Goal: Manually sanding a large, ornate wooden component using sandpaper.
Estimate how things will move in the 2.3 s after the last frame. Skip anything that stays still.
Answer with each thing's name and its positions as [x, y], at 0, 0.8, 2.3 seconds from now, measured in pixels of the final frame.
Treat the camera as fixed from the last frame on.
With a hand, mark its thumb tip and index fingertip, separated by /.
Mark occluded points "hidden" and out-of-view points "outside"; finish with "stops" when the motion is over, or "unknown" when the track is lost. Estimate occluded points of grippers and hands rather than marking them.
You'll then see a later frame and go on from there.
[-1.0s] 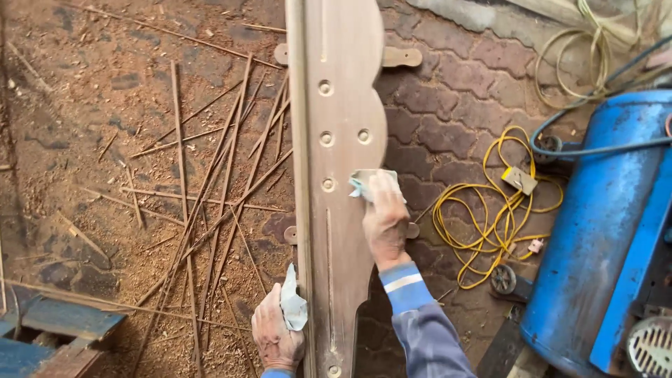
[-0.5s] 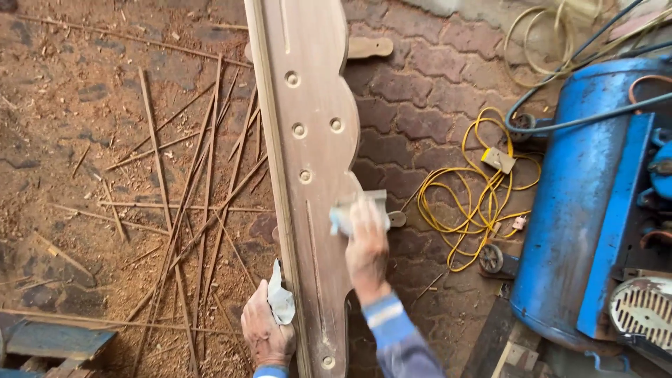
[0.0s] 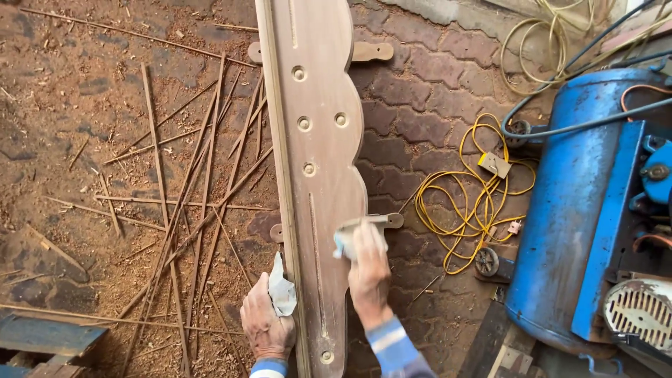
sanding block with pale blue sandpaper: [358, 237] [353, 181] [374, 192]
right hand: [359, 238]/[360, 220] [353, 199]/[356, 178] [363, 188]/[369, 177]

